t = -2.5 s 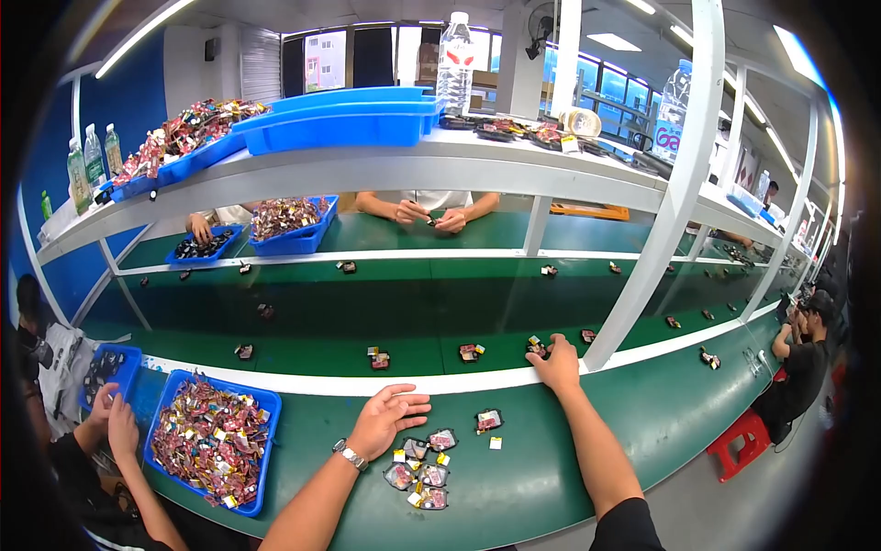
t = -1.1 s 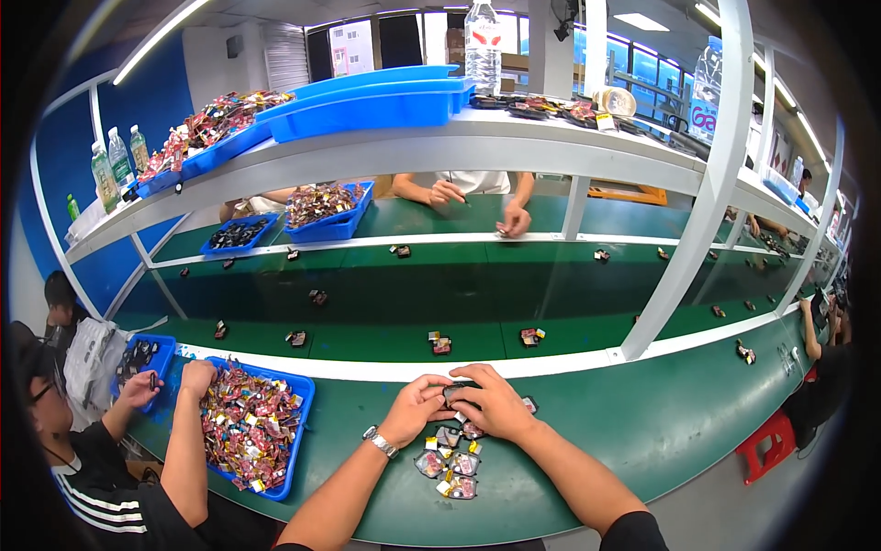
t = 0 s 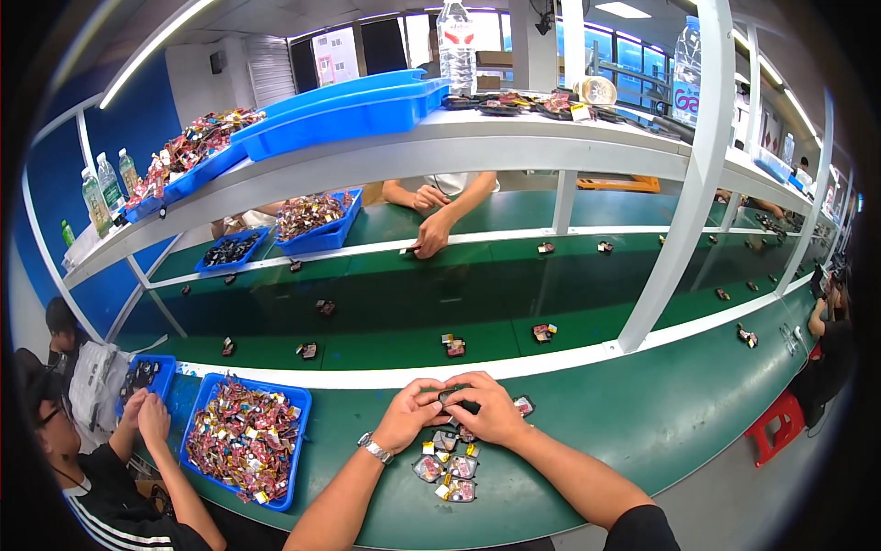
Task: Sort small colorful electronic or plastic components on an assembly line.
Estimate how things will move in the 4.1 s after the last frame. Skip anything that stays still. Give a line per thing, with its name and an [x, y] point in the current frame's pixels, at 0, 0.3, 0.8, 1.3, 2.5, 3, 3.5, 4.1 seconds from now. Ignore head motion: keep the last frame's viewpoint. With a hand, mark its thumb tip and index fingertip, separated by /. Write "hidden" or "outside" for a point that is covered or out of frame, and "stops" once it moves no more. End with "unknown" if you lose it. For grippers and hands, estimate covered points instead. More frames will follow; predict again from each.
black plastic module with red wiring: [447, 399] [447, 403] [449, 406] [455, 399] [452, 397] [447, 399] [449, 398] [466, 342]
left hand: [439, 405]/[443, 387] [437, 404]/[441, 394] [438, 404]/[440, 400] [437, 404]/[443, 389] [432, 399]/[435, 388] [435, 400]/[439, 388] [436, 398]/[440, 387] [433, 391]/[433, 370]
right hand: [452, 409]/[450, 402] [451, 408]/[449, 401] [450, 411]/[449, 403] [450, 409]/[448, 402] [450, 405]/[445, 395] [449, 406]/[445, 396] [449, 407]/[448, 393] [461, 350]/[466, 337]

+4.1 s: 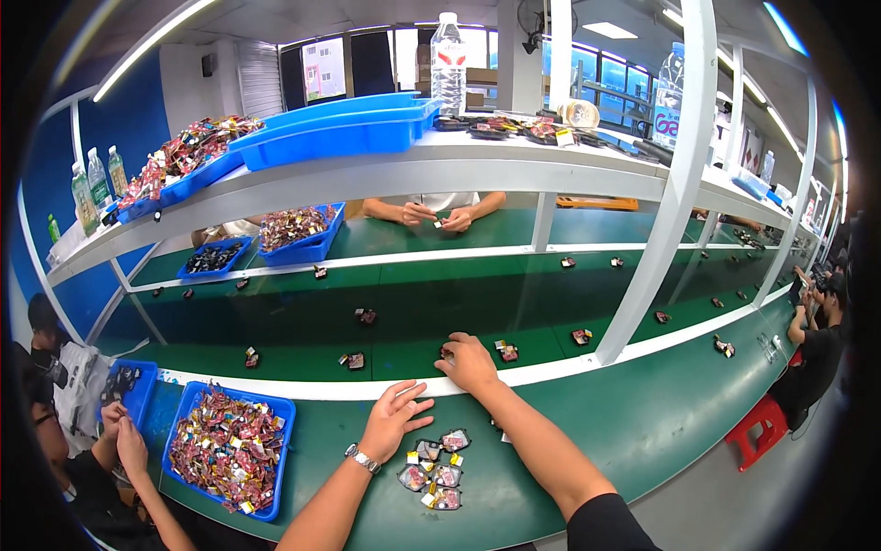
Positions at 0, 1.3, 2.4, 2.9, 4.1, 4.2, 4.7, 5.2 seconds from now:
black plastic module with red wiring: [447, 354] [522, 343] stops
black plastic module with red wiring: [507, 351] [423, 408] [432, 405] [434, 408] [433, 408] [432, 407] [428, 406] [422, 407]
left hand: [414, 402]/[414, 382] [419, 409]/[427, 395] [421, 416]/[427, 399] [423, 418]/[427, 401] [417, 410]/[419, 400] stops
right hand: [440, 362]/[446, 351] [433, 416]/[433, 404] [439, 421]/[436, 414] [436, 423]/[433, 418] [426, 422]/[421, 411] stops

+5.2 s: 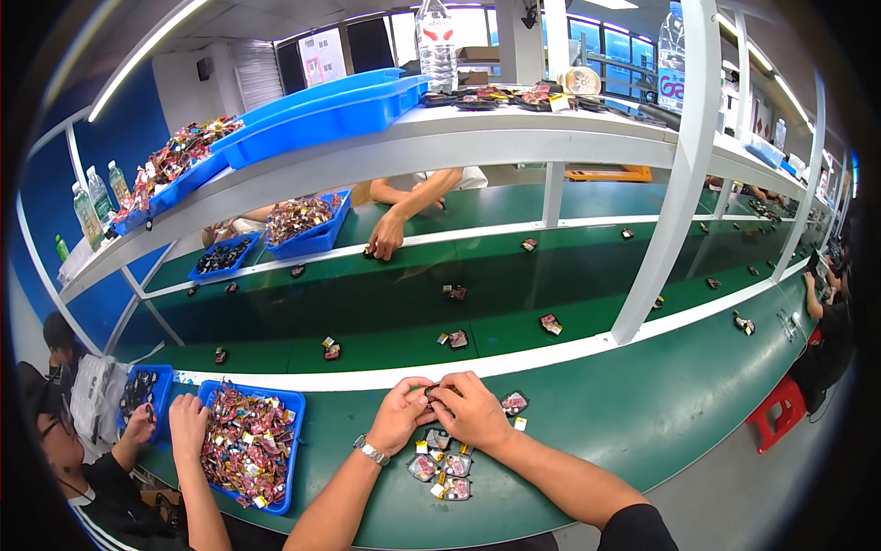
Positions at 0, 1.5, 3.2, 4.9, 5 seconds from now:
black plastic module with red wiring: [432, 395] [525, 324] stops
black plastic module with red wiring: [454, 339] [485, 334] [443, 403] stops
left hand: [426, 397]/[429, 385] [421, 384]/[421, 372] [437, 411]/[445, 392] [431, 400]/[436, 389] [432, 401]/[437, 390]
right hand: [440, 405]/[436, 395] [487, 344]/[507, 325] [449, 410]/[446, 405] [441, 409]/[436, 400] [441, 409]/[435, 401]

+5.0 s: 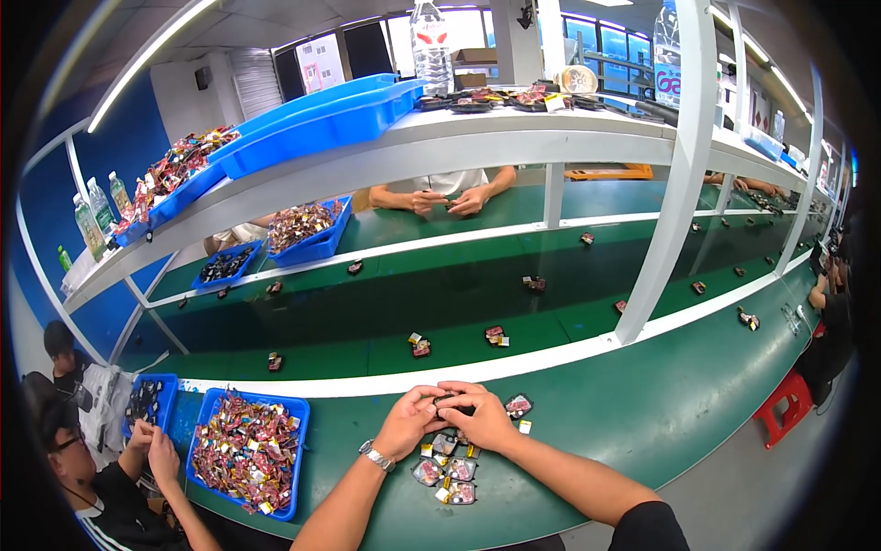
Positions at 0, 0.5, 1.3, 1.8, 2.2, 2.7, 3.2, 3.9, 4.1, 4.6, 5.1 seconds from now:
black plastic module with red wiring: [497, 336] [497, 336] [497, 336] [497, 336] [497, 336] [497, 336] [497, 336] [497, 336] [497, 336] [497, 336] [575, 318]
black plastic module with red wiring: [445, 405] [445, 402] [437, 404] [431, 402] [427, 405] [415, 379] [429, 345] stops
black plastic module with red wiring: [534, 284] [534, 284] [534, 284] [534, 284] [534, 284] [534, 284] [572, 276] [586, 273] [578, 272] [410, 407] [427, 393]
left hand: [435, 405]/[440, 395] [431, 406]/[434, 395] [433, 404]/[437, 392] [434, 403]/[439, 390] [434, 402]/[440, 390] [416, 391]/[415, 371] [415, 388]/[417, 377] [416, 396]/[420, 387] [423, 392]/[427, 383] [428, 396]/[444, 391] [423, 399]/[435, 389]
right hand: [445, 414]/[438, 405] [441, 418]/[434, 407] [445, 408]/[444, 401] [446, 407]/[446, 401] [446, 408]/[444, 399] [427, 389]/[426, 366] [551, 277]/[561, 265] [585, 281]/[600, 269] [574, 285]/[588, 264] [449, 422]/[431, 378] [570, 327]/[584, 301]

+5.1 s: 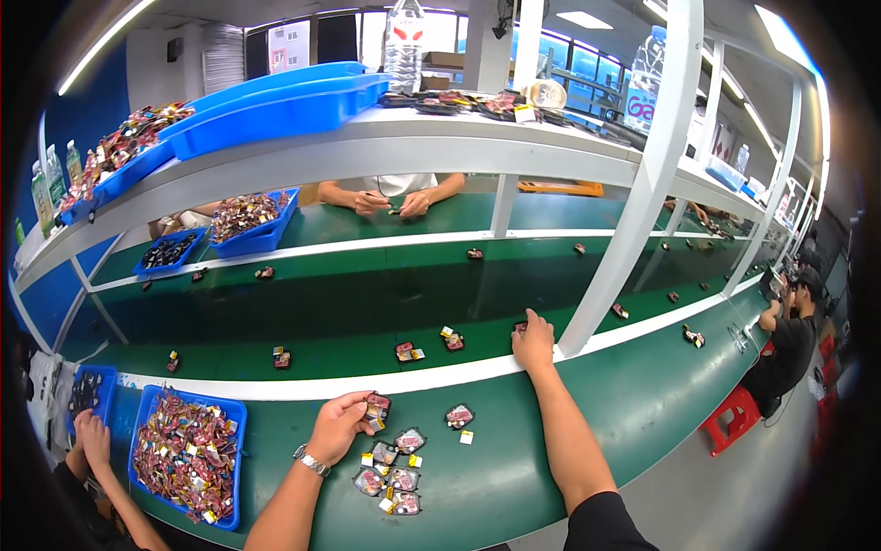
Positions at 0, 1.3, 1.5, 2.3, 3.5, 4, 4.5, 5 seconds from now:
black plastic module with red wiring: [520, 329] [543, 333] [543, 333] [543, 333] [543, 333] hidden hidden hidden
black plastic module with red wiring: [407, 353] [407, 353] [407, 353] [453, 349] [468, 350] stops
black plastic module with red wiring: [452, 339] [425, 397] [416, 404] stops
right hand: [513, 336]/[528, 312] [427, 415]/[429, 379] [424, 404]/[426, 374] [440, 357]/[458, 346] [387, 411]/[384, 405] [382, 413]/[379, 407] stops

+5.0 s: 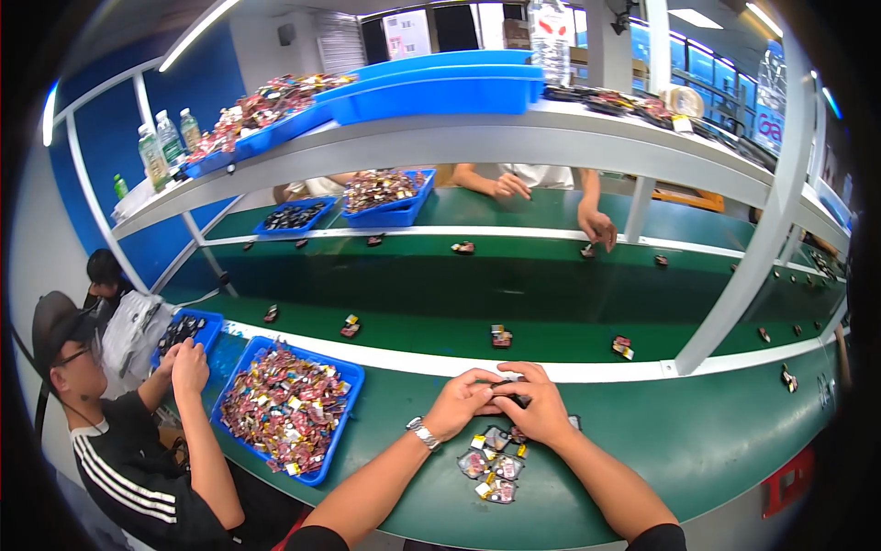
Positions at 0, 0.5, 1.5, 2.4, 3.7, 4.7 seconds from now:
black plastic module with red wiring: [505, 387] [527, 381] [516, 383] [516, 385] [617, 334] [617, 334]
black plastic module with red wiring: [501, 335] [501, 335] [501, 335] [501, 335] [567, 338] [494, 389]
right hand: [497, 402]/[494, 392] [497, 400]/[492, 388] [499, 396]/[499, 385] [504, 396]/[500, 387] [557, 347]/[580, 333] [504, 393]/[506, 380]

